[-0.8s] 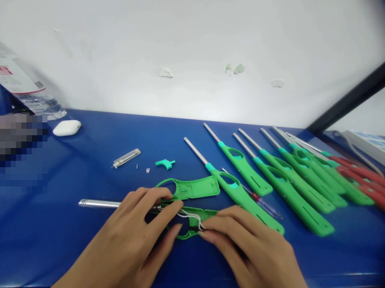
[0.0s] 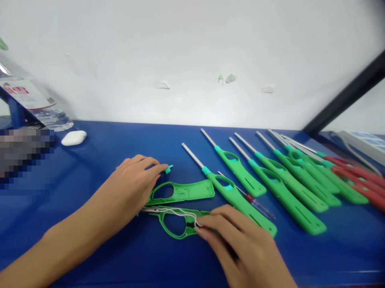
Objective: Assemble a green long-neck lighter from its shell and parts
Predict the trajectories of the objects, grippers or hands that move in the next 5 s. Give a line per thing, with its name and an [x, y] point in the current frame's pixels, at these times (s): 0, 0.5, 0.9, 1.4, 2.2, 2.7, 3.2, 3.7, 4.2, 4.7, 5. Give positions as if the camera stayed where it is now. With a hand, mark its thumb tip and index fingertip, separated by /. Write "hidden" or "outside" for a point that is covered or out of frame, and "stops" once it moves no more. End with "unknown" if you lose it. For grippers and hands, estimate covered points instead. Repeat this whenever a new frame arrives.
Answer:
teal plastic trigger: [168, 169] [183, 230] [181, 227] [190, 228] [190, 228] [189, 224] [191, 224] stops
open green lighter body with metal neck and wires: [179, 220] [185, 220] [185, 220] [189, 220] [189, 220] [188, 220] [188, 221] stops
left hand: [157, 172]/[168, 166] [177, 196]/[181, 183] [152, 228]/[177, 225] [164, 215]/[185, 221] [166, 216]/[188, 219] [160, 214]/[187, 215] [164, 216]/[187, 216] [162, 221]/[187, 216] [166, 215]/[186, 215] [163, 217]/[187, 214] [162, 216]/[187, 218]
right hand: [206, 224]/[194, 229] [206, 226]/[195, 231] [206, 226]/[197, 230] [208, 229]/[201, 234] [206, 230]/[204, 231] [208, 228]/[203, 228] [209, 226]/[203, 226] [209, 228]/[201, 230] [211, 224]/[203, 226] [209, 226]/[201, 227] [209, 229]/[200, 230]

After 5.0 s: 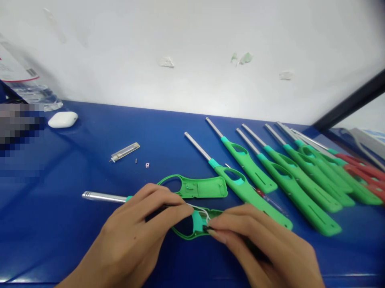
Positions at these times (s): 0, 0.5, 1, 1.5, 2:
right hand: [215, 226]/[207, 228] [216, 229]/[208, 231] [215, 229]/[207, 233] [223, 218]/[214, 218] [228, 217]/[207, 219]

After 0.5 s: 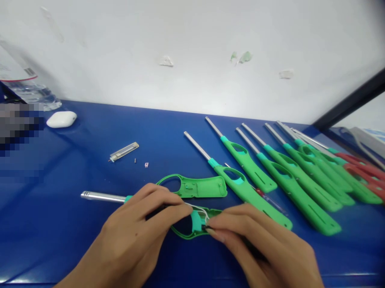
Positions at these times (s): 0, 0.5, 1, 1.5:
right hand: [215, 229]/[207, 231] [214, 228]/[206, 232] [223, 218]/[213, 217] [227, 217]/[206, 219]

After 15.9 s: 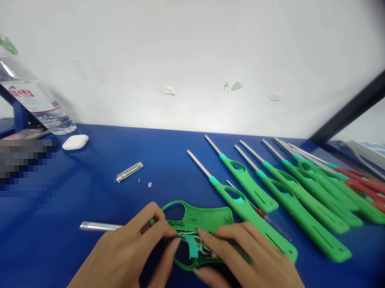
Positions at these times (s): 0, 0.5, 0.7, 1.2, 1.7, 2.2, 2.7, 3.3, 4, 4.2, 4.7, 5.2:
clear fuel tank: [129, 171] [129, 171] [129, 171] [123, 172] [150, 201] [177, 183] [171, 186] [152, 208] [156, 208] [157, 211] [158, 207] [204, 182]
tiny pale pink plastic clip: [150, 185] [150, 185] [150, 185] [150, 185] hidden hidden hidden [146, 194] [142, 207] [140, 214] [149, 203] [186, 167]
open green lighter body with metal neck and wires: [189, 248] [168, 278] hidden hidden hidden hidden hidden hidden hidden hidden hidden hidden
left hand: [168, 232]/[176, 240] [153, 215]/[163, 211] [129, 188]/[138, 182] [116, 176]/[125, 171] [140, 192]/[156, 177] [142, 189]/[147, 191] [138, 184]/[142, 191] [133, 192]/[146, 200] [126, 195]/[120, 221] [121, 202]/[98, 239] [130, 195]/[132, 210] [175, 234]/[186, 243]

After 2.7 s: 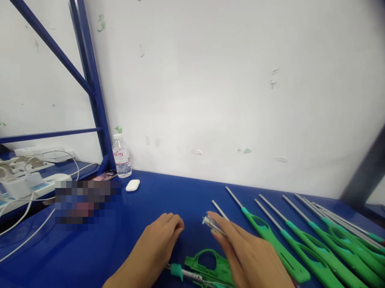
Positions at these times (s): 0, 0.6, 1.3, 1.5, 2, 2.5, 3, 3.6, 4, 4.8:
clear fuel tank: [216, 226] [206, 240] [204, 244] [203, 248] [208, 241] [235, 227] [233, 228] [233, 230] [232, 230] [231, 232]
tiny pale pink plastic clip: hidden [195, 232] [193, 242] [193, 246] [198, 239] [218, 215] [217, 219] [216, 222] [215, 222] [214, 224]
left hand: [178, 226]/[181, 233] [191, 228]/[197, 236] [186, 230]/[182, 249] [184, 234]/[174, 257] [190, 230]/[190, 241] [212, 283]/outside [213, 281]/outside [207, 279]/outside [206, 278]/outside [205, 277]/[213, 284]
right hand: [219, 232]/[206, 215] [208, 245]/[200, 231] [211, 247]/[197, 231] [216, 250]/[196, 233] [223, 244]/[203, 232] [232, 230]/[224, 222] [232, 231]/[221, 225] [231, 232]/[220, 227] [231, 233]/[220, 229] [229, 235]/[219, 233]

